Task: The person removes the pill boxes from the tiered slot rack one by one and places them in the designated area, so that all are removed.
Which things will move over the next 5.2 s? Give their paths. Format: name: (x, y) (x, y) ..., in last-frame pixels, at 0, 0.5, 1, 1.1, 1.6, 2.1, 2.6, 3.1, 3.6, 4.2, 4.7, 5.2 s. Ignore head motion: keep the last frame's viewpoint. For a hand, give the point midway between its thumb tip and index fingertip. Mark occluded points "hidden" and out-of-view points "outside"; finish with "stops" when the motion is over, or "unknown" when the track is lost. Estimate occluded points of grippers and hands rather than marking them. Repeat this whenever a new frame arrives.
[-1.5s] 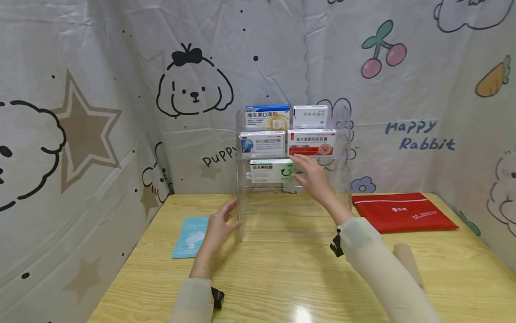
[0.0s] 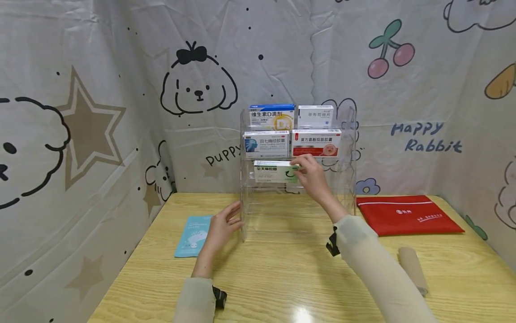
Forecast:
green and white pill box: (276, 171) (279, 168) (283, 166) (284, 166) (281, 181) (277, 205) (273, 231) (270, 247) (268, 255) (266, 255) stops
right hand: (291, 168) (295, 166) (300, 165) (301, 166) (302, 182) (297, 204) (291, 225) (285, 238) (284, 245) stops

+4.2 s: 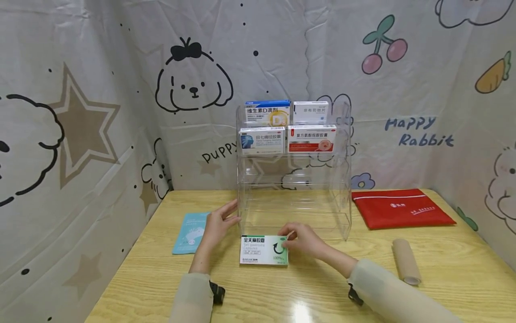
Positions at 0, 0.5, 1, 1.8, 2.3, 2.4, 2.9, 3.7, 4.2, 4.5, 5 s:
right hand: (279, 239) (277, 240) (278, 242) (280, 234) (288, 207) (290, 201) (308, 162) (325, 133) stops

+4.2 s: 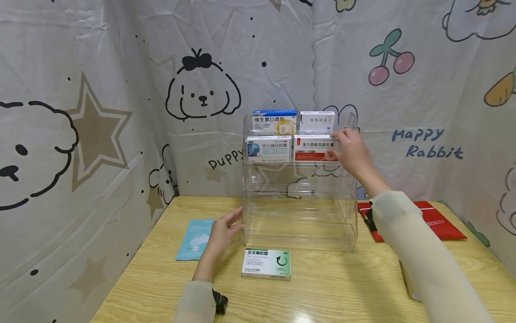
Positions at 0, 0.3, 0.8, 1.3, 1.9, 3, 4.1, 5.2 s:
red and white pill box: (318, 148) (317, 148) (317, 148) (317, 148) (316, 142) (322, 137) (326, 183) (332, 249)
right hand: (328, 144) (328, 144) (328, 143) (330, 140) (331, 138) (340, 136) (346, 181) (349, 243)

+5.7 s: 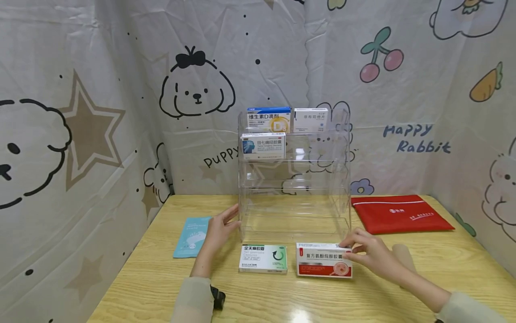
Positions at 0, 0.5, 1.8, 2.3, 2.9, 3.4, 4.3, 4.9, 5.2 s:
right hand: (337, 249) (334, 245) (331, 248) (329, 238) (312, 194) (296, 162) (279, 138) stops

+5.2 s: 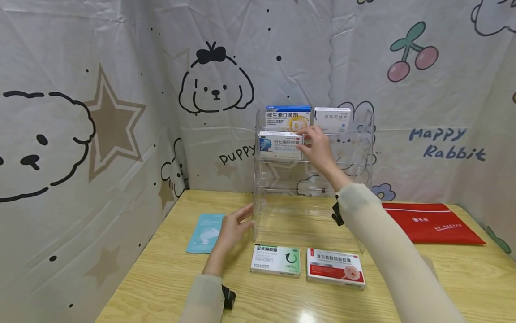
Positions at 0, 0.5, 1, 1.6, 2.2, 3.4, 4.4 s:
white pill box with blue head graphic: (281, 145) (282, 142) (288, 136) (298, 142) (296, 185) (276, 289) (273, 295)
right hand: (295, 141) (297, 139) (306, 133) (318, 141) (317, 182) (297, 277) (292, 283)

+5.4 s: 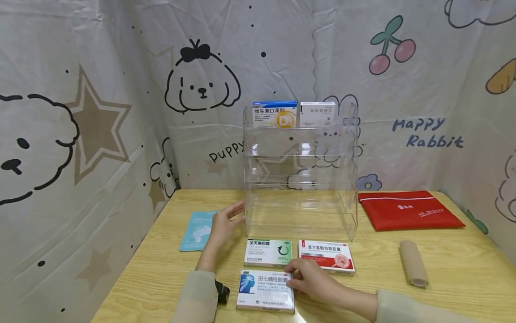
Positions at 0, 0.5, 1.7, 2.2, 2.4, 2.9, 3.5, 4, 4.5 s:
right hand: (284, 276) (284, 271) (315, 142) (325, 115) (326, 112) (324, 110) (322, 111) (322, 110) (325, 104)

